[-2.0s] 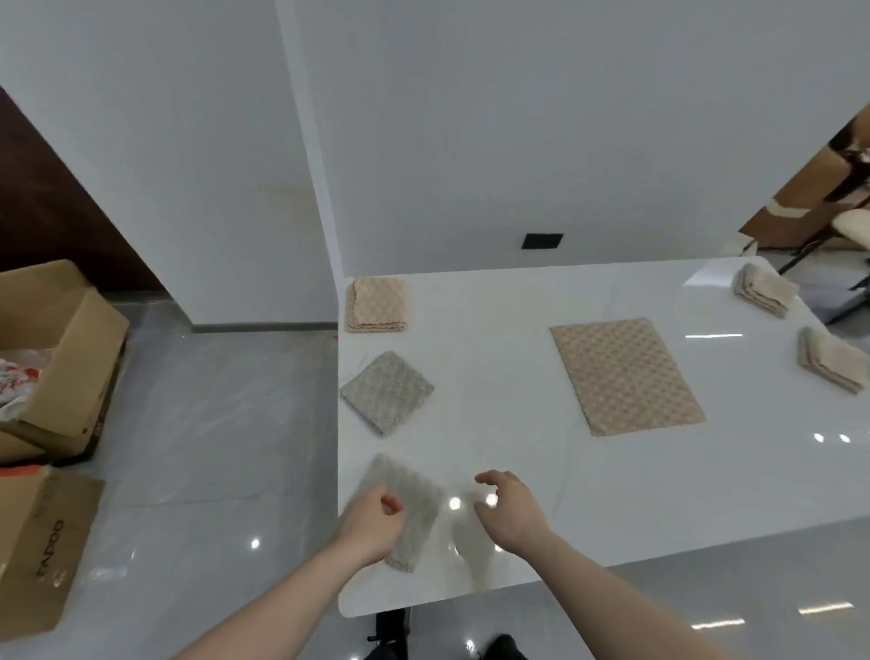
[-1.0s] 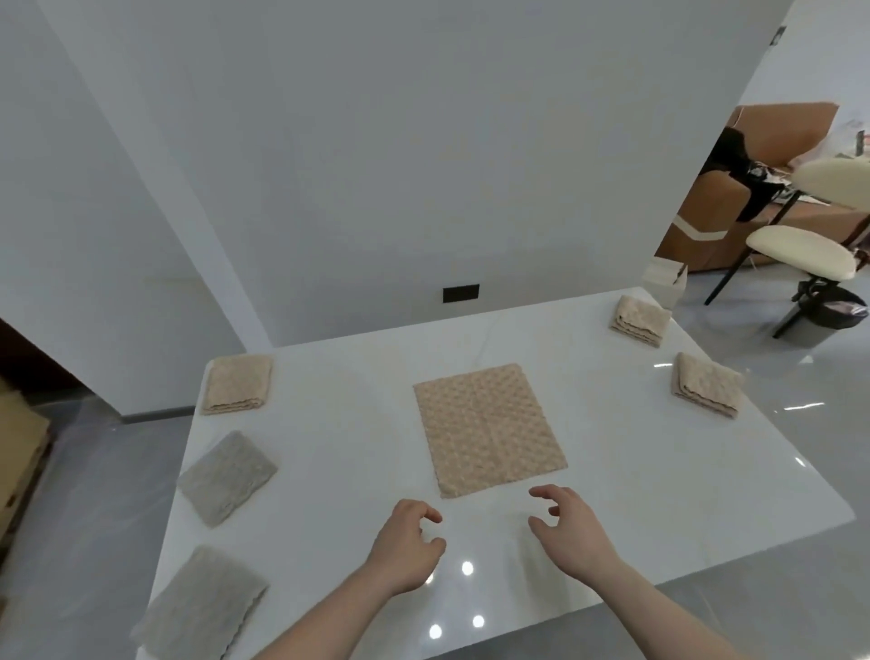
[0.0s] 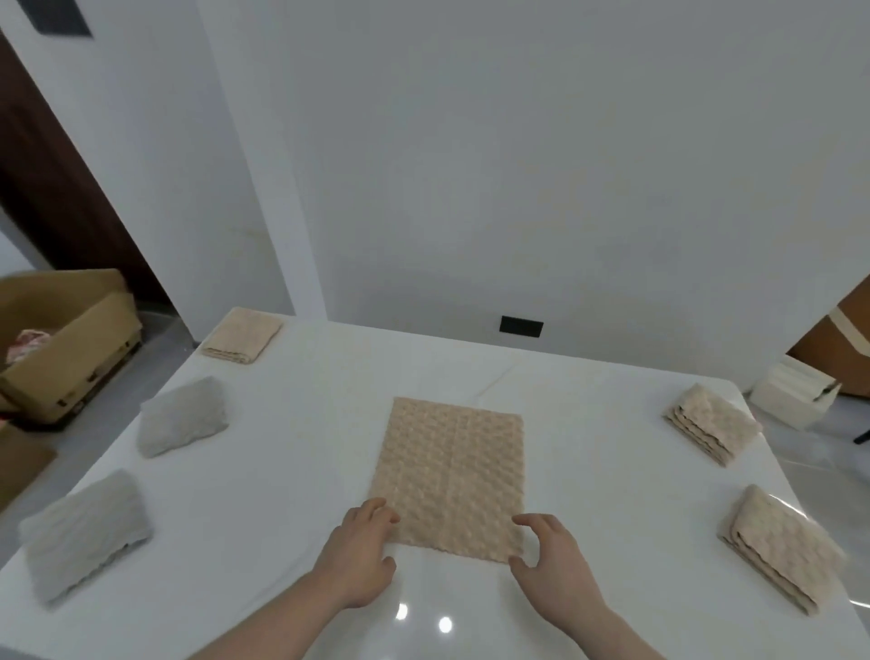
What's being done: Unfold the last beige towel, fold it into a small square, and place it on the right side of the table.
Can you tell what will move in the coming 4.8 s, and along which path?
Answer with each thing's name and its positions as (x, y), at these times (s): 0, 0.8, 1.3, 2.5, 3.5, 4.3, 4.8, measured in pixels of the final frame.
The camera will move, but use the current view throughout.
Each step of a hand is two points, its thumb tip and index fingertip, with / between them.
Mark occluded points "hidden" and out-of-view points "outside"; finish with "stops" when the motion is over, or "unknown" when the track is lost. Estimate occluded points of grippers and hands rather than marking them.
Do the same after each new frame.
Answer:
beige towel: (451, 475) (450, 481) (449, 499) (432, 590) (450, 554) (442, 590) (439, 598)
left hand: (390, 550)/(399, 510) (398, 547)/(408, 518) (388, 571)/(398, 551) outside (364, 525)/(369, 534) (345, 641)/(357, 637) outside
right hand: (514, 556)/(513, 518) (485, 571)/(492, 531) (491, 599)/(494, 567) outside (537, 548)/(523, 546) (535, 659)/outside outside

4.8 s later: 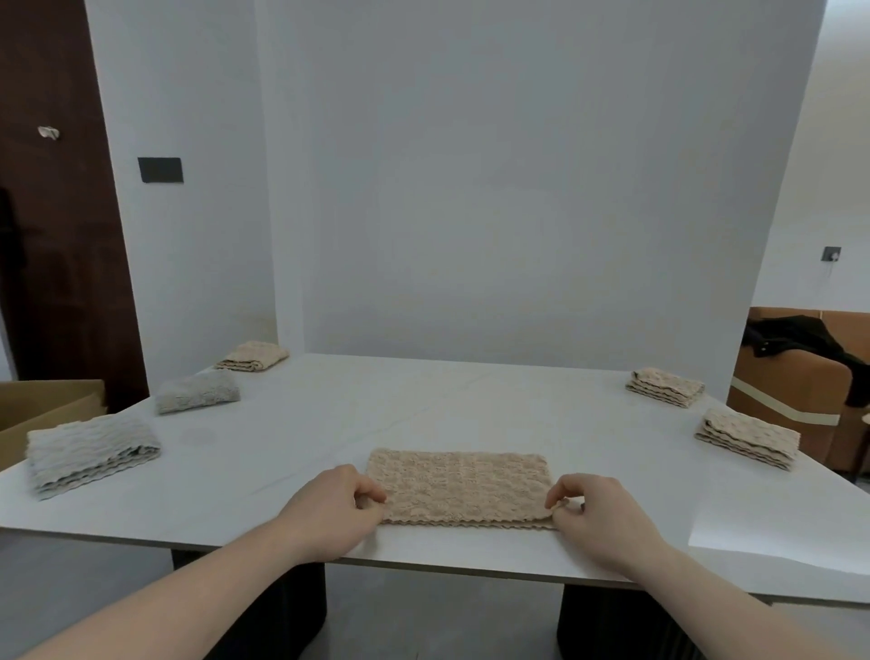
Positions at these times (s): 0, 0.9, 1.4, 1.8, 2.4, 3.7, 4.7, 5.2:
beige towel: (459, 487) (474, 465) (481, 462) (476, 466) (485, 465) (426, 455) (483, 297) (541, 235)
left hand: (377, 502)/(390, 499) (495, 495)/(478, 456) (497, 484)/(479, 447) (500, 488)/(480, 451) (411, 468)/(398, 446) (404, 451)/(389, 450) (445, 414)/(440, 413) (503, 374)/(484, 368)
right hand: (565, 513)/(552, 518) (521, 479)/(532, 449) (525, 463)/(550, 451) (532, 463)/(543, 467) (562, 462)/(563, 463) (467, 455)/(478, 448) (508, 404)/(512, 413) (575, 356)/(566, 350)

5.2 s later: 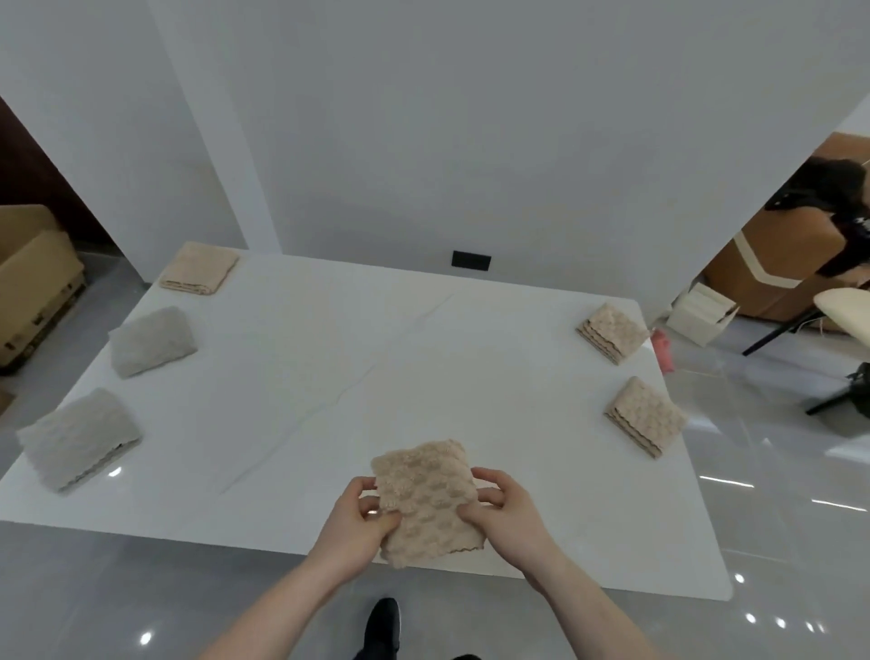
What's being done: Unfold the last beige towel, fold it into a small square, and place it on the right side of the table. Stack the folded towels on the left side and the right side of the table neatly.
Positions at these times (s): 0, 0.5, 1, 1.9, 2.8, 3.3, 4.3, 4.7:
beige towel: (427, 501) (552, 488) (699, 518) (739, 527) (730, 523) hidden hidden hidden
left hand: (401, 517)/(391, 491) (498, 509)/(493, 492) (641, 547)/(626, 534) (668, 560)/(632, 529) (333, 590)/(318, 559) (178, 530)/(167, 499) outside outside/(8, 359)
right hand: (463, 511)/(467, 477) (564, 507)/(557, 485) (680, 518)/(666, 501) (720, 518)/(693, 488) (414, 507)/(396, 477) (292, 461)/(282, 435) (88, 403)/(97, 385) (109, 390)/(122, 375)

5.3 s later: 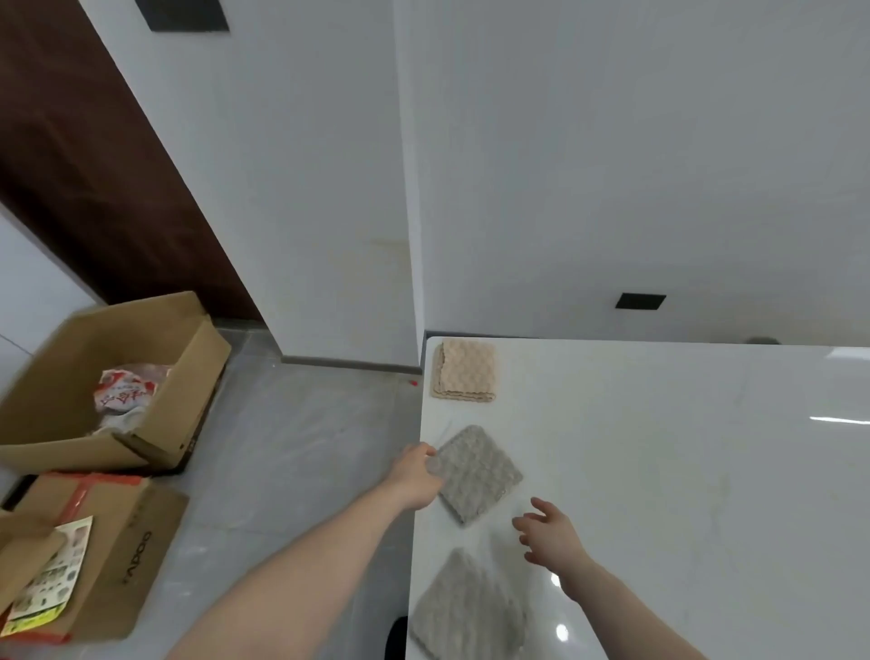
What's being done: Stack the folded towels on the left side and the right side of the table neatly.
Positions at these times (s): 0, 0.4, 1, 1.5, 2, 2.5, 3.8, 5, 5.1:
left hand: (440, 476)/(434, 454) (448, 476)/(438, 445) (452, 487)/(444, 457) (442, 474)/(434, 448) (431, 607)/(432, 559) (433, 638)/(426, 578) outside/(457, 612) outside outside
right hand: (516, 527)/(531, 504) (492, 496)/(497, 476) (492, 481)/(503, 452) (504, 486)/(514, 459) outside/(541, 638) (503, 634)/(514, 583) outside/(561, 595) outside outside

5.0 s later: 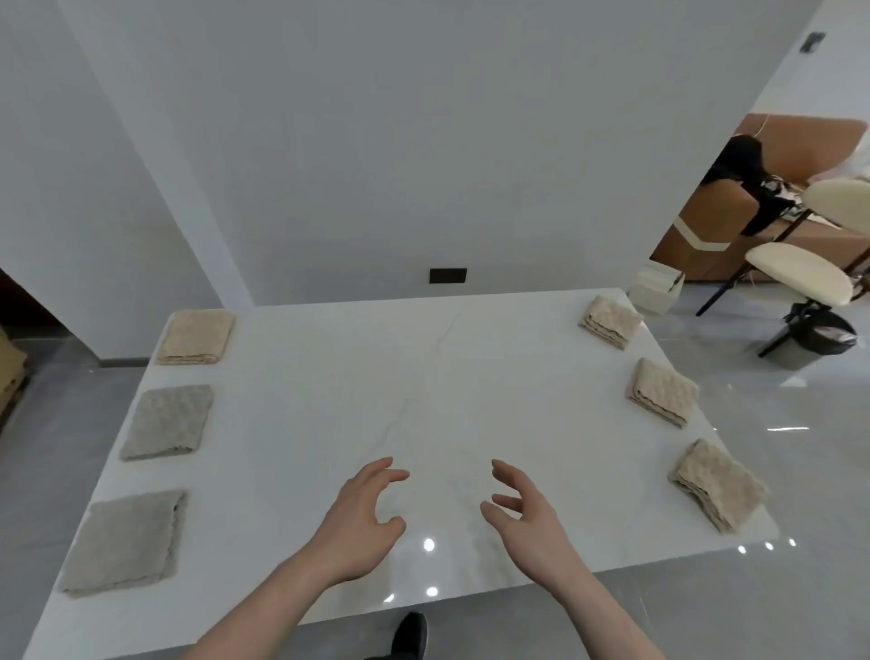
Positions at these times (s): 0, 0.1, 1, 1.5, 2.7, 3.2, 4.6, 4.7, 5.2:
beige towel: (719, 484) (719, 484) (719, 484) (719, 484) (723, 483) (722, 484) (698, 491) stops
left hand: (396, 515)/(409, 469) (411, 506)/(424, 463) (673, 522)/(660, 483) (690, 484)/(669, 458) (765, 496)/(728, 468) (765, 500)/(716, 473) (658, 378)/(656, 378) (660, 369)/(664, 377) (660, 386)/(645, 385)
right hand: (488, 501)/(493, 458) (510, 500)/(515, 457) (744, 510)/(730, 475) (777, 503)/(772, 483) (783, 491)/(751, 472) (790, 480)/(746, 460) (700, 393)/(693, 388) (695, 386)/(690, 385) (695, 376)/(687, 373)

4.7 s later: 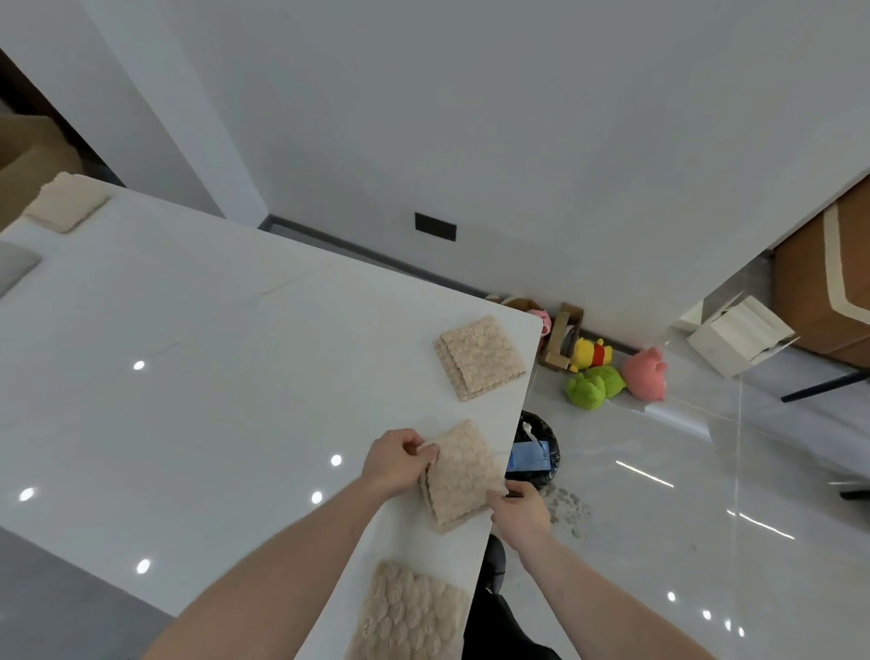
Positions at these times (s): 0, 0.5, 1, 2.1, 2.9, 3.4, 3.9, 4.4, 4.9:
beige towel: (480, 358) (480, 358) (480, 358) (491, 369) stops
left hand: (433, 447)/(426, 459) (424, 467)/(417, 455) (422, 498)/(423, 471) (466, 362)/(459, 365) (474, 383)/(486, 359) (452, 415)/(463, 376) outside/(387, 625) outside/(353, 617) outside
right hand: (489, 491)/(504, 486) (502, 478)/(504, 468) (496, 488)/(496, 484) (519, 370)/(527, 354) (511, 393)/(507, 363) (502, 424)/(503, 385) (434, 628)/(428, 569) (418, 630)/(427, 559) (412, 601)/(435, 529)

